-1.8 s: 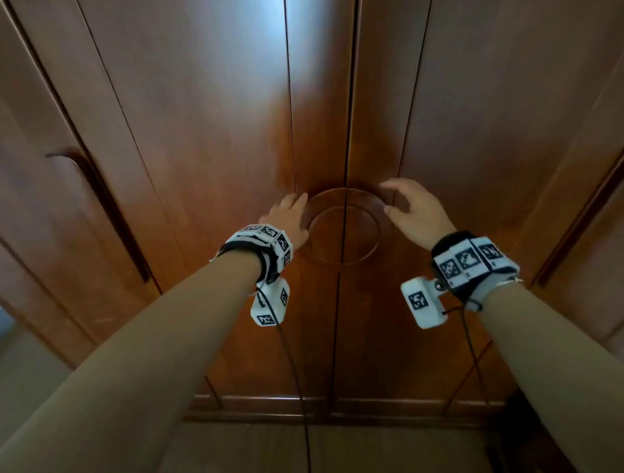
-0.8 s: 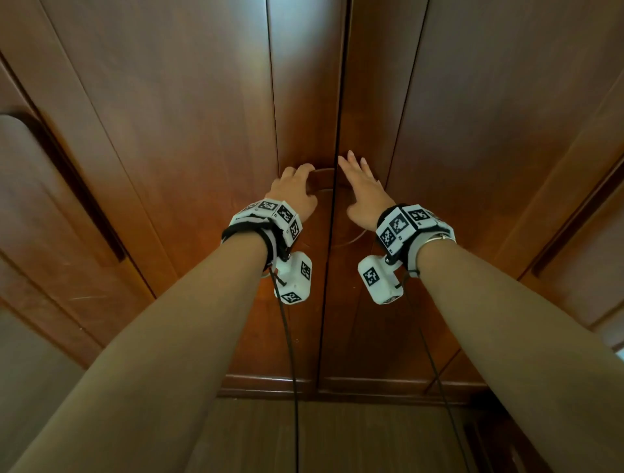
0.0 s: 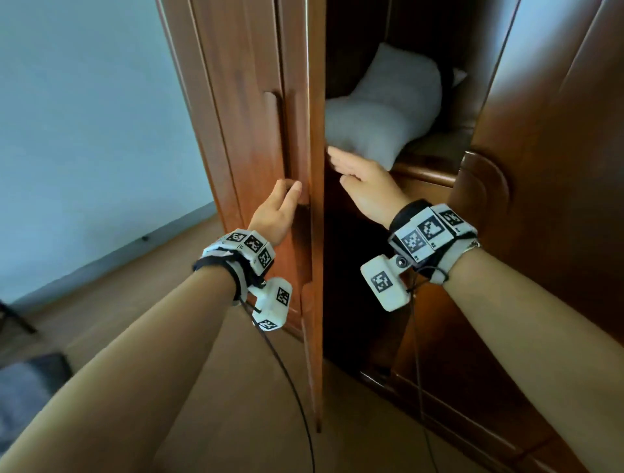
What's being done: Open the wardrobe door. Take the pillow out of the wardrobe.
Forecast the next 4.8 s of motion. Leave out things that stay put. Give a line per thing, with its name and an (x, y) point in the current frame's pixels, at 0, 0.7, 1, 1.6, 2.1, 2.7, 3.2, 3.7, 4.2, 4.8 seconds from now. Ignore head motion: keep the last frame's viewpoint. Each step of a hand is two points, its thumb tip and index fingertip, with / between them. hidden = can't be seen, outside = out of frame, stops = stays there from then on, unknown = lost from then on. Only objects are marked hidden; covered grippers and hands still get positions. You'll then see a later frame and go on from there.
brown wooden wardrobe door: (304, 195) (232, 181) (228, 187) (216, 186) (223, 148) stops
white pillow with blue stripe: (388, 105) (388, 105) (388, 105) (388, 105) (388, 105) (388, 105) (379, 125) (373, 156) (367, 193) (367, 232)
left hand: (297, 184)/(298, 198) (150, 177)/(149, 182) (130, 168)/(132, 173) (120, 149)/(103, 150) (264, 121)/(260, 116) (341, 109)/(333, 103) (345, 112)/(331, 108) (325, 129)/(313, 156) (306, 162)/(319, 170) (296, 191)/(306, 192)
right hand: (345, 182)/(329, 150) (167, 186)/(150, 148) (191, 188)/(176, 162) (238, 171)/(220, 156) (349, 133)/(334, 125) (373, 124)/(394, 143) (371, 145)/(380, 147) (374, 165)/(372, 156) (368, 201)/(370, 199) (353, 251)/(359, 233)

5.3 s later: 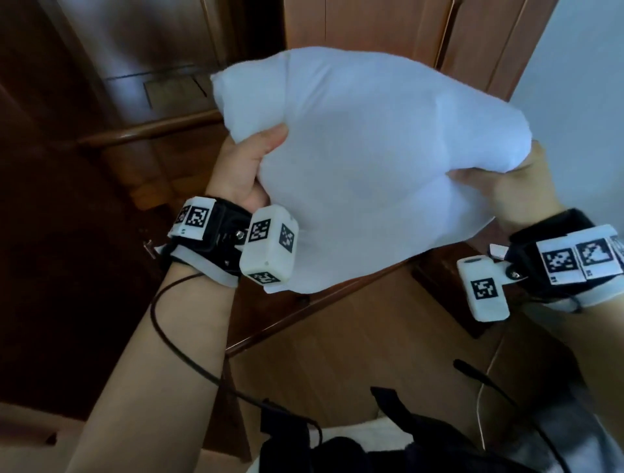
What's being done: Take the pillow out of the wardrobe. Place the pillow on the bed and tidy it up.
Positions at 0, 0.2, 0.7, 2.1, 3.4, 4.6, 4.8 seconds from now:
white pillow with blue stripe: (366, 156) (414, 162) (533, 236) outside outside outside outside
left hand: (290, 138)/(289, 119) (339, 134)/(335, 124) (488, 185)/(479, 181) outside outside outside outside
right hand: (447, 168)/(462, 142) (491, 176)/(513, 149) outside outside outside outside outside

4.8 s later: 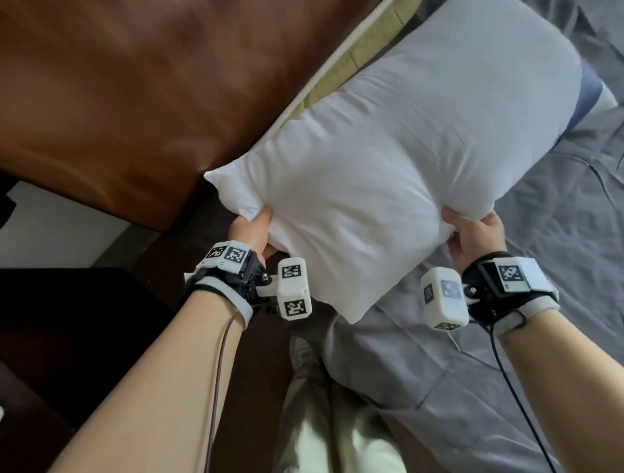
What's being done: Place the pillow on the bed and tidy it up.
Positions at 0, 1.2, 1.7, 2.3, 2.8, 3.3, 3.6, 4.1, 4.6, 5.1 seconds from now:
white pillow with blue stripe: (414, 151) (413, 102) (445, 168) (426, 120) (403, 123) (398, 129) (397, 132) (394, 132) (392, 139) (391, 146)
left hand: (271, 207)/(269, 211) (264, 189)/(260, 170) (318, 246)/(313, 232) (288, 210)/(284, 196) (290, 206)/(279, 197) (268, 221)/(263, 214) (265, 223)/(263, 220) (249, 261)/(239, 270) (277, 261)/(261, 270) (241, 272)/(239, 280)
right hand: (438, 214)/(454, 195) (466, 145)/(482, 127) (484, 208)/(496, 197) (464, 159)/(467, 150) (437, 167)/(453, 148) (420, 186)/(416, 198) (410, 192)/(407, 198) (377, 241)/(374, 245) (371, 247)/(369, 256) (366, 256)/(363, 261)

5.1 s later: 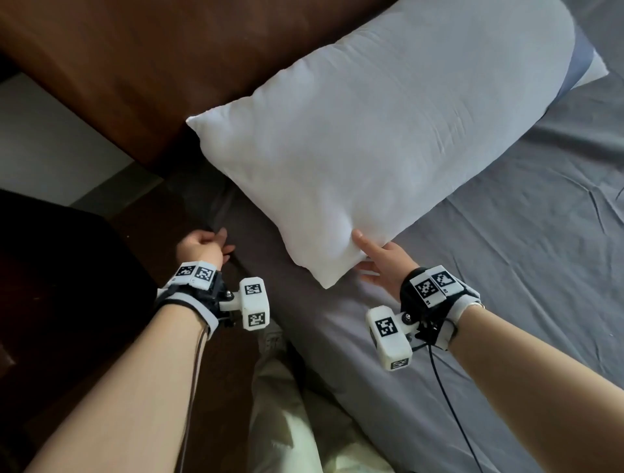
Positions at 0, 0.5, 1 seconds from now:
white pillow with blue stripe: (400, 122) (402, 126) (391, 134)
left hand: (222, 229)/(218, 235) (230, 200)/(233, 207) (236, 206)/(238, 222)
right hand: (353, 232)/(349, 240) (354, 239)/(351, 252) (350, 245)/(350, 256)

